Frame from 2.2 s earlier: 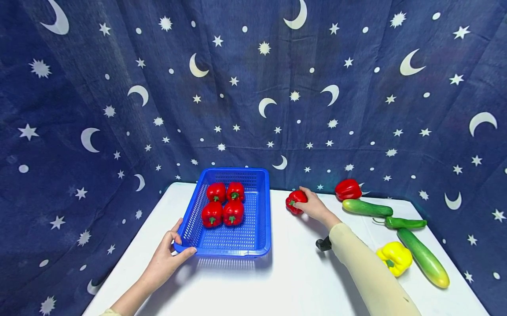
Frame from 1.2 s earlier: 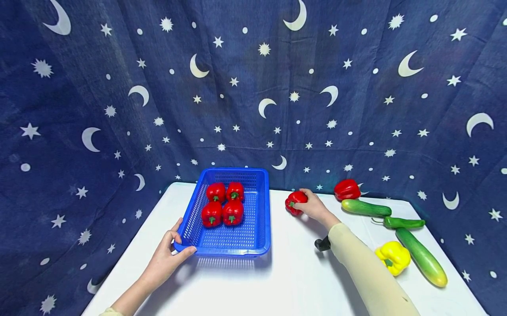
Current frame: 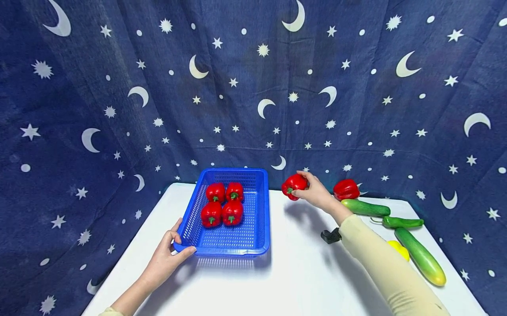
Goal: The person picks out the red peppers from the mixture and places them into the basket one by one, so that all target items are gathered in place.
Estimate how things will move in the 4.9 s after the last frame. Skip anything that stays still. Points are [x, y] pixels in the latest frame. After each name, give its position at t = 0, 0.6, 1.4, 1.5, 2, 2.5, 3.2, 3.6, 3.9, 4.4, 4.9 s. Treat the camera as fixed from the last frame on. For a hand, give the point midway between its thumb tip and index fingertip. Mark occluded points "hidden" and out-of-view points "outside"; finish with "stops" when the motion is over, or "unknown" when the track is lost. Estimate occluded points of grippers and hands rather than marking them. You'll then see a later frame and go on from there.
red bell pepper: [295, 186] [275, 184] [239, 189] [235, 190] [220, 199] [211, 215] [209, 226] [210, 230] [208, 233] stops
right hand: [298, 182] [278, 180] [239, 186] [235, 187] [219, 197] [212, 213] [208, 226] [209, 229] [207, 233] stops

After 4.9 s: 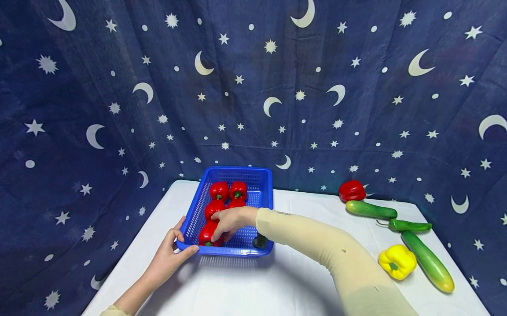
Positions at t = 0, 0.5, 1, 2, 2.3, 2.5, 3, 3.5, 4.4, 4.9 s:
right hand: [212, 233] [214, 232] [220, 224] [243, 193] [253, 188] [262, 185] [285, 181] [300, 183] [323, 187] [340, 187]

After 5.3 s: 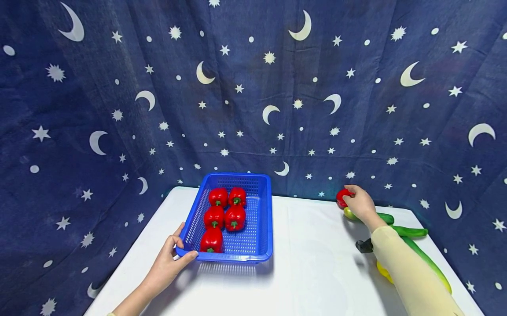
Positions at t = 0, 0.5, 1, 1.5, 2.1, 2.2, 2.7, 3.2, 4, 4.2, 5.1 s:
red bell pepper: [348, 198] [348, 198] [348, 197] [347, 198] [347, 197] [347, 197] [346, 197] [343, 198] [321, 202] [317, 205] [297, 214]
right hand: [349, 192] [355, 192] [356, 192] [355, 191] [356, 194] [356, 196] [354, 197] [349, 197] [325, 200] [319, 203] [310, 216]

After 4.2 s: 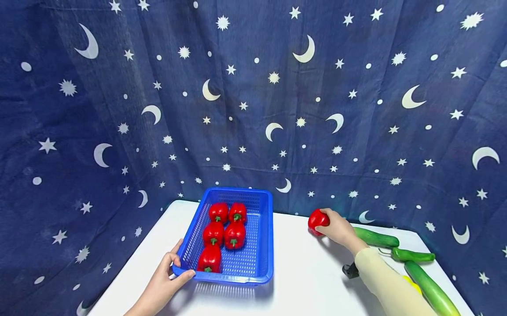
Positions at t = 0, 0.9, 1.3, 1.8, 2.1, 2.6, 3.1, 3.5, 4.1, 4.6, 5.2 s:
red bell pepper: [319, 222] [298, 231] [298, 232] [295, 235] [294, 236] [299, 237] [315, 239] stops
right hand: [322, 221] [312, 234] [312, 232] [301, 228] [296, 230] [301, 233] [314, 235] [316, 236] [324, 237] [323, 238] [319, 239]

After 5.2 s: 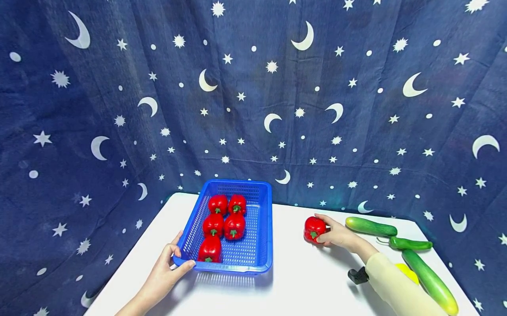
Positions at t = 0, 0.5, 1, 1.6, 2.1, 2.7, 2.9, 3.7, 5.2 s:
red bell pepper: [314, 230] [315, 230] [315, 230] [315, 220] [302, 207] [267, 208] [258, 213] [235, 234] [230, 250]
right hand: [317, 229] [316, 229] [316, 229] [316, 219] [303, 205] [269, 208] [259, 212] [238, 235] [233, 253]

